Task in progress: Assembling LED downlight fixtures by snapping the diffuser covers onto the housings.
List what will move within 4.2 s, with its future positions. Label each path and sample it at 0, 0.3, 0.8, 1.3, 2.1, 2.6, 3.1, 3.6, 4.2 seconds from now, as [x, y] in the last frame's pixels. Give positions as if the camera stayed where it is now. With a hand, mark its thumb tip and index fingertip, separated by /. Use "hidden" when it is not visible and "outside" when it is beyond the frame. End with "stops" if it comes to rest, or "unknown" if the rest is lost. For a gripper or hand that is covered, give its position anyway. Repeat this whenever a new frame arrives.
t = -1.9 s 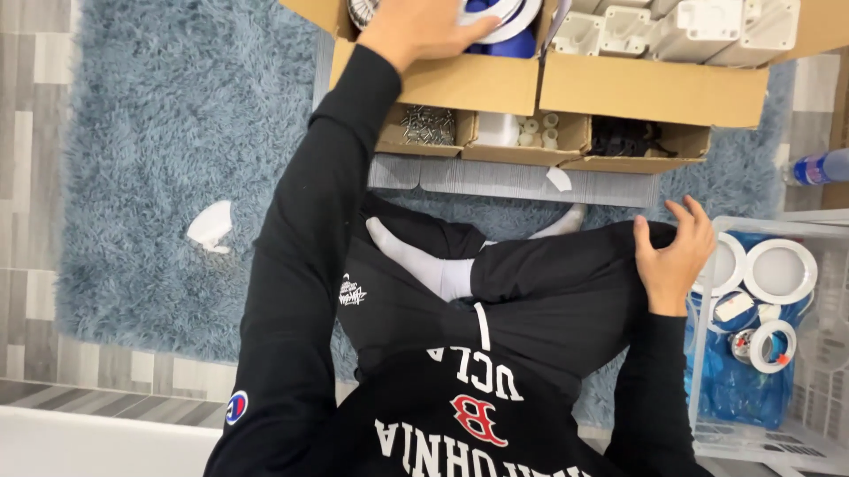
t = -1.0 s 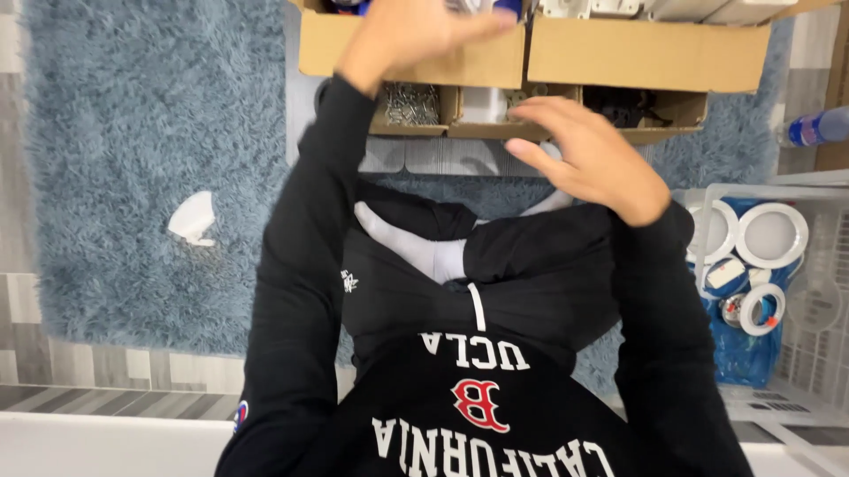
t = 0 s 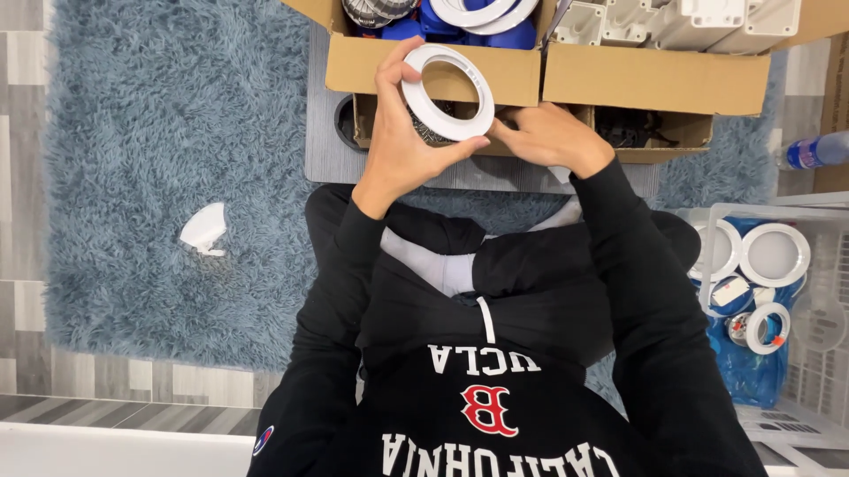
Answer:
white plastic trim ring: [447, 91] [448, 90] [469, 75] [496, 95] [512, 103] stops
frosted round diffuser disc: hidden [504, 128] [518, 129] [593, 147] [568, 155] [534, 156] [519, 103] stops
left hand: [485, 138]/[422, 75] [486, 139]/[419, 80] [504, 124]/[437, 69] [526, 142]/[468, 105] [528, 160]/[491, 96] [543, 192]/[537, 142] [525, 140]/[515, 95] [519, 139]/[511, 97] [499, 118]/[501, 94]
right hand: [482, 118]/[529, 148] [504, 114]/[500, 123] [531, 128]/[517, 119] [618, 146]/[628, 141] [592, 157]/[607, 143] [553, 160]/[565, 145] [573, 154]/[571, 141] [580, 152]/[568, 145] [513, 148]/[540, 116]

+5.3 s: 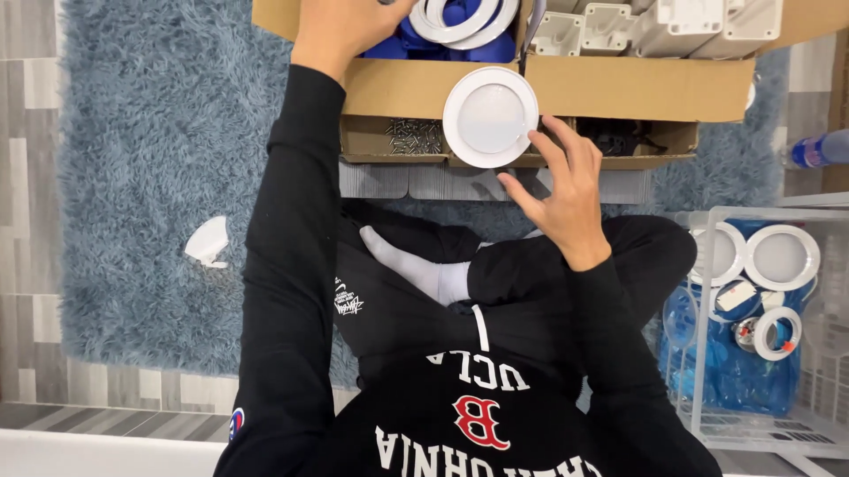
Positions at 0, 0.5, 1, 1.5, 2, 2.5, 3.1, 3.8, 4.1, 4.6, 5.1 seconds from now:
white plastic trim ring: [491, 117] [491, 117] [491, 117] [491, 117] [491, 117] [491, 117] [491, 117] [492, 125] [493, 126] [503, 124] [536, 185]
finned metal downlight housing: hidden hidden hidden [497, 132] [495, 127] [493, 124] [493, 123] [494, 125] [493, 127] [504, 125] [514, 183]
right hand: [502, 173]/[532, 134] [516, 172]/[549, 132] [530, 155]/[545, 117] [528, 141]/[534, 115] [527, 115]/[537, 94] [519, 116]/[519, 97] [515, 118]/[518, 97] [513, 121]/[517, 100] [511, 122]/[512, 105] [512, 120]/[520, 98] [544, 247]/[571, 119]

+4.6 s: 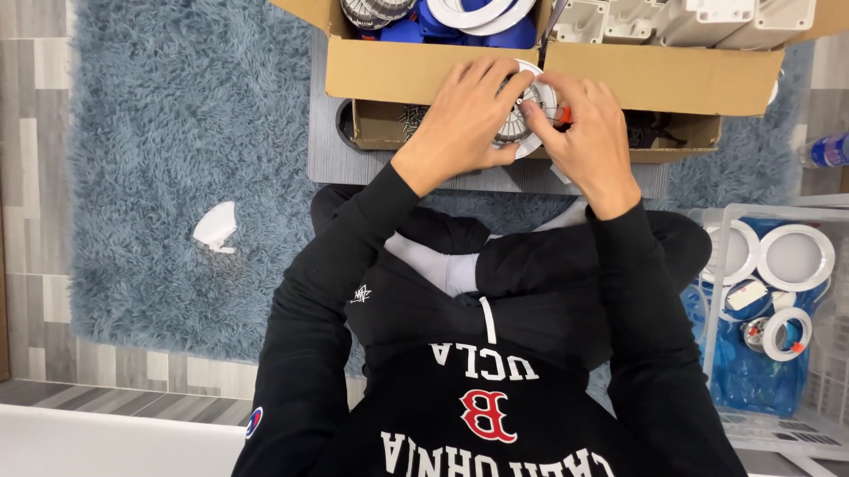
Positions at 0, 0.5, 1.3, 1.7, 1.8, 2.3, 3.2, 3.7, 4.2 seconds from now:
white plastic trim ring: [520, 109] [558, 170] [563, 198] [561, 204] [558, 204] [558, 204] [830, 298] [801, 275] [787, 264]
finned metal downlight housing: [520, 111] [532, 167] [541, 202] [540, 209] [537, 207] [538, 210] [813, 287] hidden hidden
left hand: [526, 138]/[527, 80] [544, 216]/[545, 123] [551, 248]/[558, 163] [549, 251]/[555, 172] [547, 254]/[551, 167] [548, 246]/[545, 172] [516, 269]/[523, 235] [480, 257]/[480, 237] [484, 255]/[479, 238]
right hand: [528, 105]/[537, 84] [561, 234]/[594, 103] [572, 266]/[582, 114] [591, 254]/[561, 126] [598, 258]/[560, 125] [581, 265]/[547, 143] outside/[829, 258] unknown

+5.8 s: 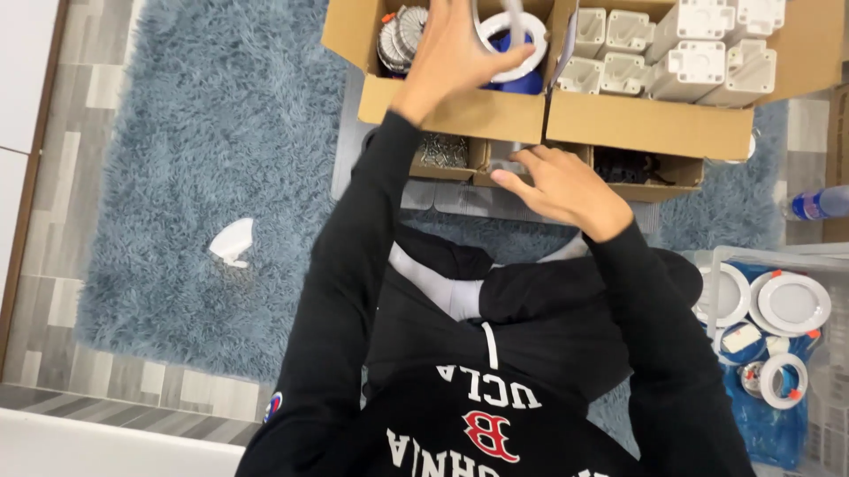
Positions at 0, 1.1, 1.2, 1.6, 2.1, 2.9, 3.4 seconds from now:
white plastic trim ring: hidden [468, 111] [468, 112] [479, 119] [515, 141] stops
frosted round diffuser disc: hidden hidden hidden [518, 162] [576, 171] [532, 188] [517, 129]
right hand: [496, 176]/[510, 168] [480, 182]/[498, 164] [485, 184]/[507, 166] [546, 178]/[536, 168] [603, 179]/[614, 175] [551, 204]/[562, 187] [557, 186]/[558, 174]

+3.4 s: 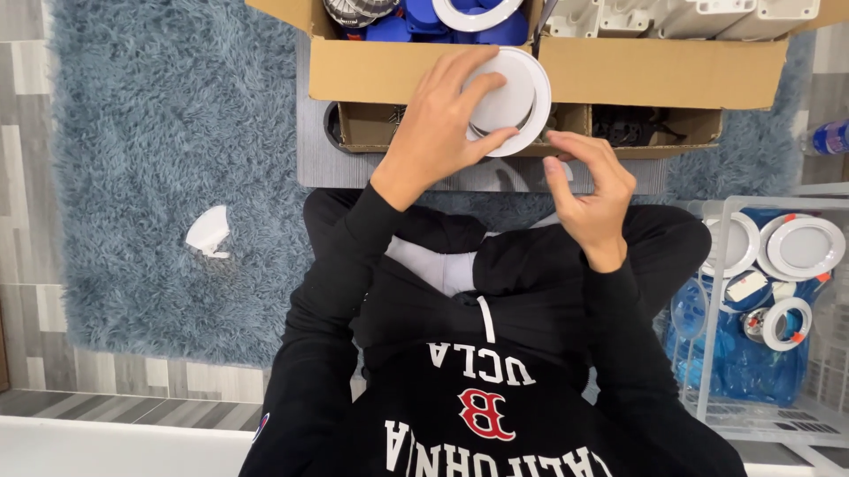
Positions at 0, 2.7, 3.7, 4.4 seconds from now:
finned metal downlight housing: [361, 7] hidden [522, 161] [512, 131]
right hand: [551, 155]/[553, 141] [530, 166]/[538, 148] [539, 177]/[576, 139] [548, 136]/[558, 97]

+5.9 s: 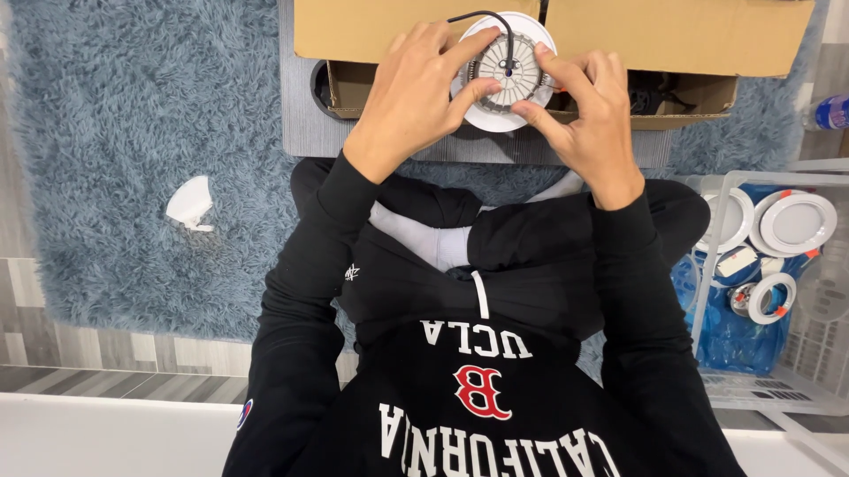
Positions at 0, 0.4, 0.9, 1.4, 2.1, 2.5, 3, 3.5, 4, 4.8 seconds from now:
white plastic trim ring: [505, 72] [509, 69] [518, 80] [567, 193] [493, 253] [487, 246] [503, 233] [500, 226] [511, 239] [488, 241]
finned metal downlight housing: [508, 70] [509, 67] [511, 71] [531, 162] [479, 232] [475, 226] [490, 222] stops
left hand: [498, 83]/[491, 31] [505, 88]/[507, 40] [489, 114]/[537, 36] [530, 218]/[567, 113] [480, 265]/[491, 187] [485, 266]/[488, 191] [505, 257]/[500, 186] [500, 253]/[490, 184] [486, 261]/[502, 215] [465, 237]/[486, 206]
right hand: [515, 103]/[537, 55] [514, 101]/[536, 52] [514, 100]/[538, 50] [538, 242]/[628, 114] [482, 274]/[513, 158] [474, 263]/[506, 152] [505, 254]/[517, 161] [512, 248]/[505, 159] [525, 223]/[523, 198] [508, 247]/[517, 218]

